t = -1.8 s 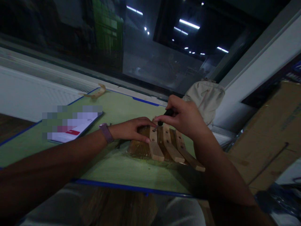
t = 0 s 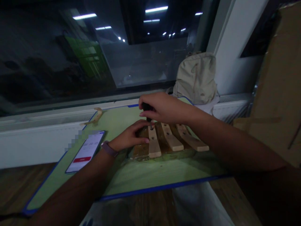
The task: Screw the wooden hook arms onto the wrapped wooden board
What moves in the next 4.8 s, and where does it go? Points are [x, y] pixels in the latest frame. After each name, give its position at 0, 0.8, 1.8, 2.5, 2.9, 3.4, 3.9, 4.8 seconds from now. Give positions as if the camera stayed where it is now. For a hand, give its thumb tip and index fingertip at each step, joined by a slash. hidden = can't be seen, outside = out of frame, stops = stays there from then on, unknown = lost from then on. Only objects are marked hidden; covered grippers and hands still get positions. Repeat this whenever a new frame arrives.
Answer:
black-handled screwdriver: [148, 115] [154, 115] [156, 116] [148, 117] [154, 116] [155, 118] [155, 114] [156, 114]
right hand: [143, 114]/[142, 112] [142, 111]/[152, 110] [145, 111]/[153, 109] [138, 120]/[145, 120] [144, 110]/[150, 112] [144, 109]/[151, 109] [151, 122]/[153, 119] [155, 119]/[154, 119]

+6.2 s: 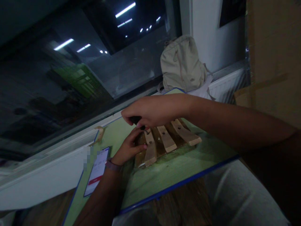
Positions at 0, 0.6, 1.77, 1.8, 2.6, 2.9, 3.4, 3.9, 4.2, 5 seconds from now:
black-handled screwdriver: [138, 122] [139, 119] [142, 124] [140, 124] [144, 116] [135, 124] [135, 124] [137, 121] [140, 118] [144, 117]
right hand: [141, 125]/[134, 127] [137, 125]/[134, 124] [141, 132]/[135, 128] [141, 131]/[136, 129] [135, 117]/[143, 116] [135, 126]/[129, 127] [132, 126]/[127, 126] [136, 122]/[130, 122] [136, 124]/[139, 118] [139, 120]/[142, 116]

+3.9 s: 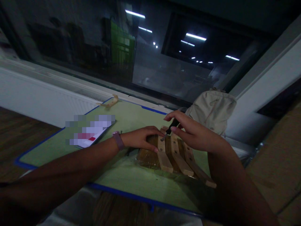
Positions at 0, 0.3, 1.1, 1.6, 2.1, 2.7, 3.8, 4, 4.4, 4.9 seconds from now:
right hand: [171, 128]/[165, 123] [165, 127]/[170, 125] [170, 127]/[172, 125] [169, 125]/[175, 126] [169, 124]/[179, 128] [168, 134]/[172, 132] [170, 120]/[164, 123] [169, 124]/[159, 117] [168, 118]/[168, 121] [166, 123]/[168, 124]

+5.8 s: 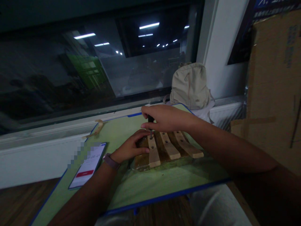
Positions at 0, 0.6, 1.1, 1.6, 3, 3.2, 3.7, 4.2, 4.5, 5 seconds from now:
black-handled screwdriver: [151, 123] [153, 124] [153, 123] [153, 125] [152, 125] [150, 124] [148, 126] [148, 122] [146, 124] [145, 125]
right hand: [143, 126]/[145, 120] [145, 120]/[151, 119] [149, 126]/[151, 125] [155, 126]/[147, 126] [154, 128]/[146, 128] [146, 128]/[146, 125] [146, 127]/[138, 124] [142, 122]/[140, 119] [141, 126]/[137, 121] [146, 124]/[136, 122]

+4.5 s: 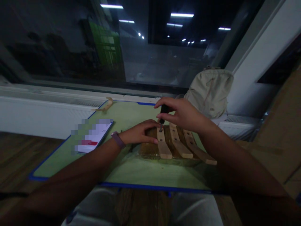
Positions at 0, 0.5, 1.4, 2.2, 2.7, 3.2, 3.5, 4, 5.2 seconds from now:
right hand: [158, 116]/[154, 109] [165, 116]/[155, 111] [156, 115]/[154, 105] [157, 114]/[161, 113] [157, 111]/[161, 108] [157, 111]/[156, 108] [162, 113]/[157, 112] [159, 114]/[166, 114] [160, 114]/[166, 112]

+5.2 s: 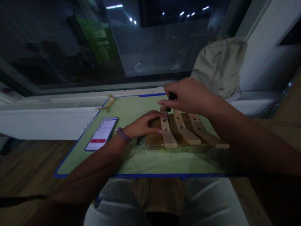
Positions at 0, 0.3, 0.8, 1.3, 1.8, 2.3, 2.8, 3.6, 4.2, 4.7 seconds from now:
black-handled screwdriver: [170, 104] [167, 103] [168, 99] [167, 103] [165, 105] [166, 105] [166, 104] [167, 101] [167, 103] [164, 101]
left hand: [164, 133]/[168, 117] [158, 120]/[161, 112] [173, 101]/[163, 98] [173, 92]/[166, 92] [167, 91]/[165, 90] [170, 92]/[164, 90] [171, 88]/[163, 89] [167, 88]/[166, 83] [172, 82]/[164, 87] [164, 85]/[167, 88]
right hand: [161, 103]/[168, 100] [165, 107]/[163, 101] [164, 108]/[164, 93] [212, 81]/[211, 86] [197, 100]/[198, 103] [196, 104]/[196, 107] [192, 111]/[190, 112] [189, 111]/[189, 113] unknown

